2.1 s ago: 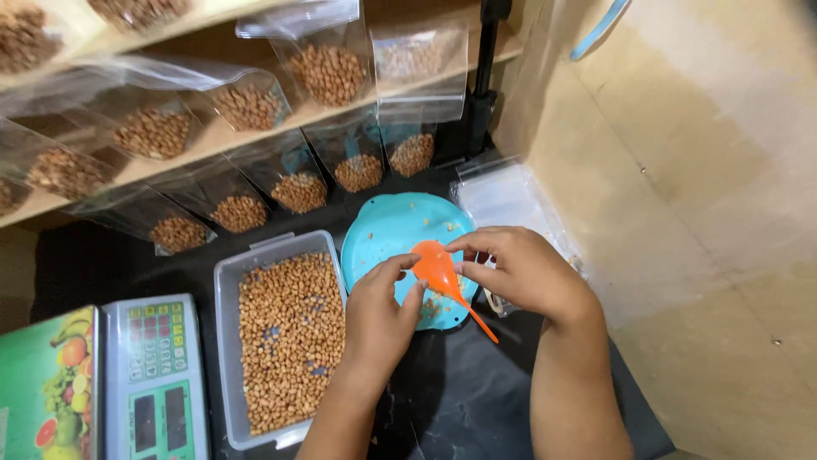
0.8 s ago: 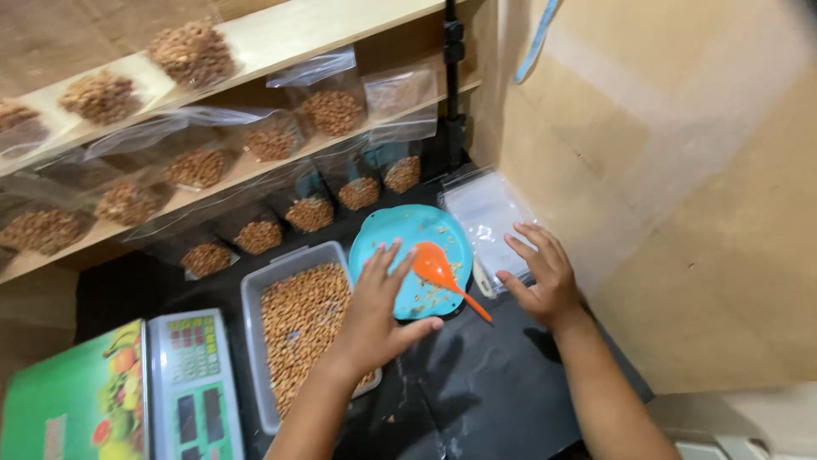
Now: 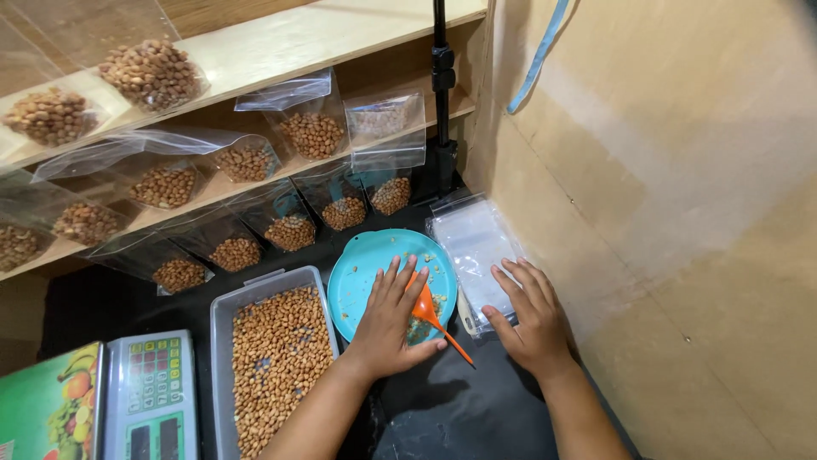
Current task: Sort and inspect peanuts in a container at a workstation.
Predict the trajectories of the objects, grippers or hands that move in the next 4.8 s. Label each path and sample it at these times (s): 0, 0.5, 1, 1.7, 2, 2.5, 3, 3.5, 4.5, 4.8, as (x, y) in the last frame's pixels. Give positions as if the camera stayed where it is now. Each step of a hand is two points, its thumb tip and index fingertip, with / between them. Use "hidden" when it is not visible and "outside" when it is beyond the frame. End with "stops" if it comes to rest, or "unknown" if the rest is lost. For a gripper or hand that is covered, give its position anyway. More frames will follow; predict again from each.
left hand: (444, 344)/(424, 269) (443, 337)/(422, 273) (368, 413)/(365, 334) (112, 410)/(15, 345) outside outside (253, 416)/(181, 321) (429, 414)/(401, 306) (274, 456)/(275, 440) (258, 373)/(249, 339)
right hand: (486, 307)/(496, 269) (483, 319)/(485, 296) (458, 337)/(457, 310) (138, 401)/(91, 358) (55, 456)/outside (106, 459)/(37, 425) (334, 343)/(324, 290) (467, 331)/(472, 294) (290, 449)/(293, 446) (275, 350)/(268, 336)

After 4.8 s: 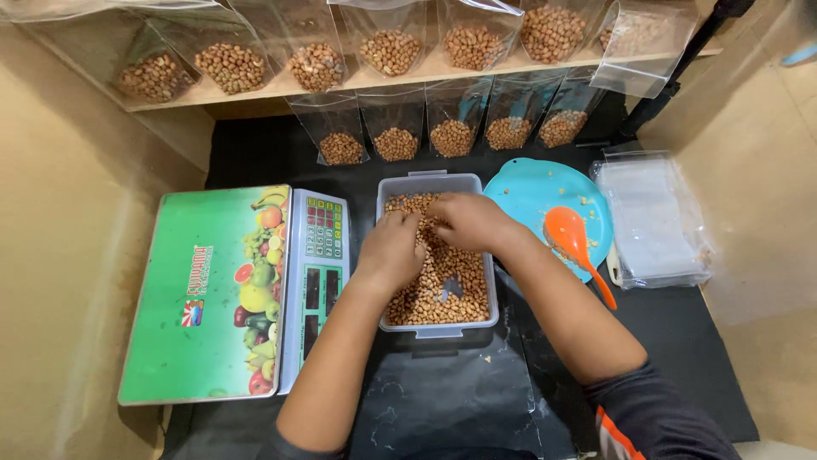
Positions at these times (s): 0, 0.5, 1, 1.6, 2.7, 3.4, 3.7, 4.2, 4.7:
single peanut: hidden hidden hidden hidden (466, 201) (486, 194) (485, 191) (477, 199) (477, 200)
left hand: (421, 246)/(415, 214) (443, 304)/(430, 282) (419, 268)/(416, 254) (408, 241)/(406, 243) (401, 257)/(401, 251) (406, 248)/(407, 248) (397, 252)/(399, 247) (402, 246)/(401, 237) (402, 246)/(408, 245)
right hand: (440, 230)/(431, 217) (459, 292)/(435, 270) (444, 247)/(438, 241) (431, 241)/(433, 236) (470, 204)/(469, 197) (487, 194)/(486, 190) (489, 193)/(487, 189) (481, 202)/(479, 200) (479, 203)/(478, 198)

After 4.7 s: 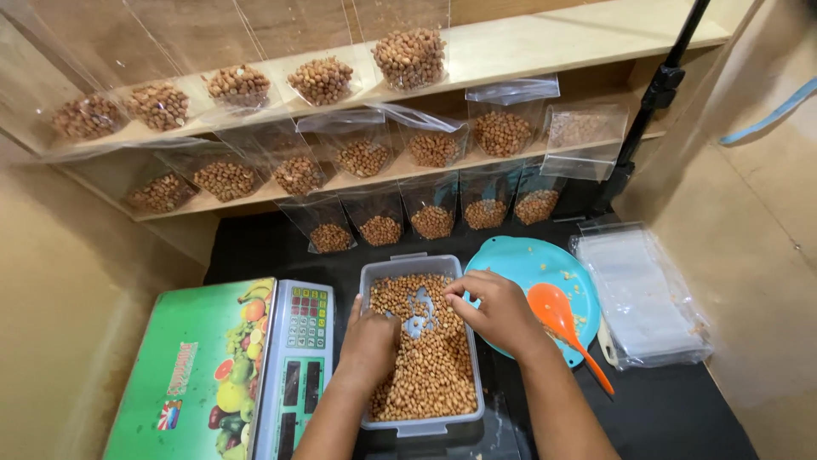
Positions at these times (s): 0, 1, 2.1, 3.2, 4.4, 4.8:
single peanut: (447, 295) (486, 289) (472, 312) (537, 275) stops
left hand: (386, 337)/(392, 336) (390, 338)/(396, 319) (471, 320)/(467, 302) (520, 279)/(513, 264) (532, 276)/(523, 268) (531, 277)/(525, 268)
right hand: (449, 298)/(448, 292) (493, 290)/(499, 286) (524, 316)/(516, 299) (548, 282)/(555, 274) (549, 275)/(550, 272) (548, 276)/(548, 275)

